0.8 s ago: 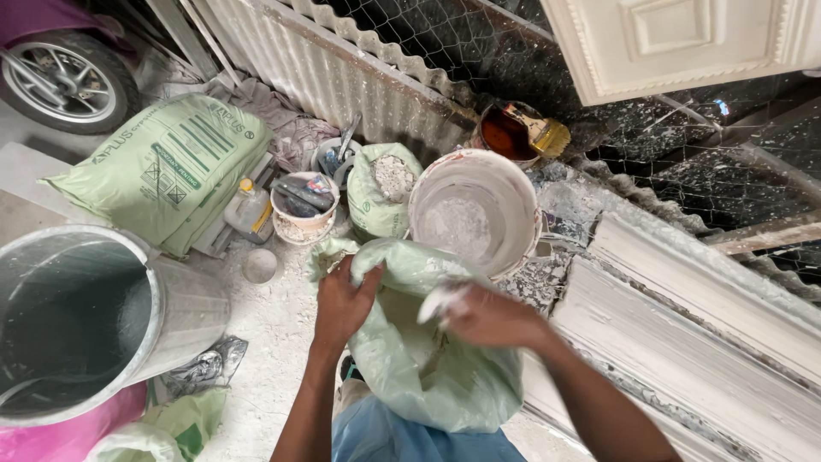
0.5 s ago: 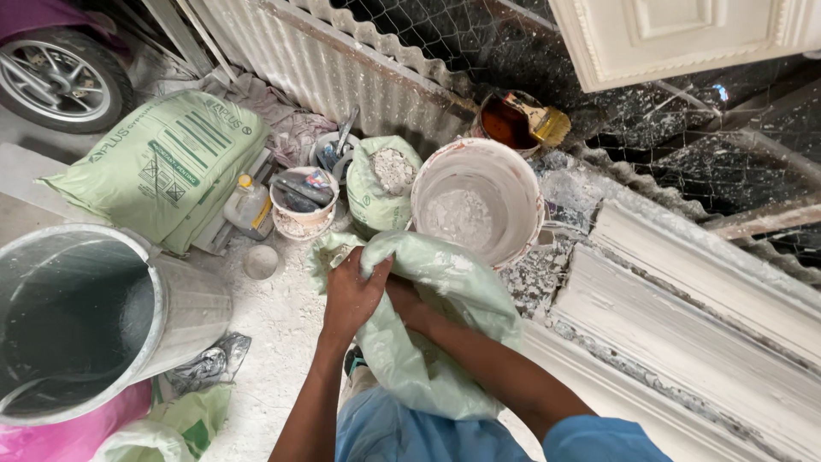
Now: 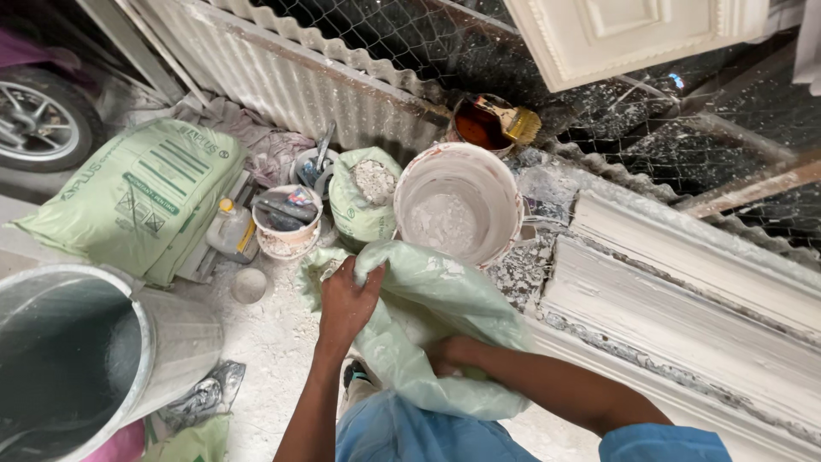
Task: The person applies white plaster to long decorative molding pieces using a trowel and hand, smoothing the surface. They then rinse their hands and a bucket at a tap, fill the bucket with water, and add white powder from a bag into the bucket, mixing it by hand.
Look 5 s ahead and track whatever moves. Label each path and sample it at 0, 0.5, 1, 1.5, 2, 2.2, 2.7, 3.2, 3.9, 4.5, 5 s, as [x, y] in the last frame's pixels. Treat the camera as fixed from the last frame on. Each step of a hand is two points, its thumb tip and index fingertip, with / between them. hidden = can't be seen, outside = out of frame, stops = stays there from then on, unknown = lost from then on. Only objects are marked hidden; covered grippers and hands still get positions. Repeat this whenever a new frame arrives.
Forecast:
right hand: [420, 385]/[415, 373] [423, 306]/[412, 316] [448, 192]/[457, 195] [472, 227]/[465, 214] [418, 385]/[409, 368] [414, 378]/[403, 368] [444, 248]/[441, 248] [447, 208]/[455, 199] [372, 346]/[375, 338] [411, 361]/[417, 359] [438, 252]/[426, 266]

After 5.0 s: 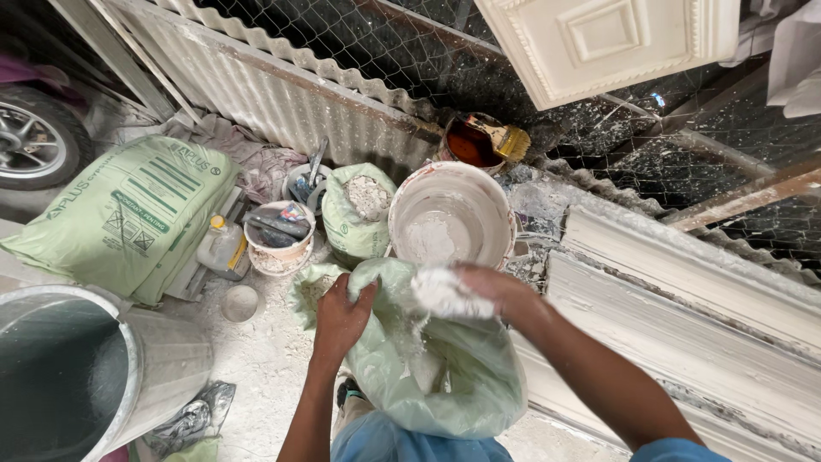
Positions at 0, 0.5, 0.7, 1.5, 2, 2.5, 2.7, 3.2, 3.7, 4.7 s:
open light green powder bag: [434, 353] [432, 349] [432, 349] [407, 356] [361, 412] [293, 430] [275, 426] [221, 430] [213, 433] [213, 433]
white plaster mixing bucket: [452, 222] [452, 222] [452, 222] [452, 222] [452, 222] [452, 222] [452, 222] [452, 222] [452, 222] [444, 244]
left hand: [372, 283]/[363, 284] [369, 284]/[360, 284] [368, 286]/[359, 288] [324, 314]/[308, 297] [237, 442]/[202, 440] outside outside outside [210, 421]/[203, 415] [412, 291]/[390, 270]
right hand: [433, 271]/[421, 284] [443, 215]/[447, 220] [448, 221]/[453, 229] [418, 284]/[416, 255] [347, 351]/[334, 335] [240, 399]/[234, 389] [221, 402]/[210, 400] [271, 409]/[267, 386] [378, 361]/[376, 344] [441, 259]/[440, 241]

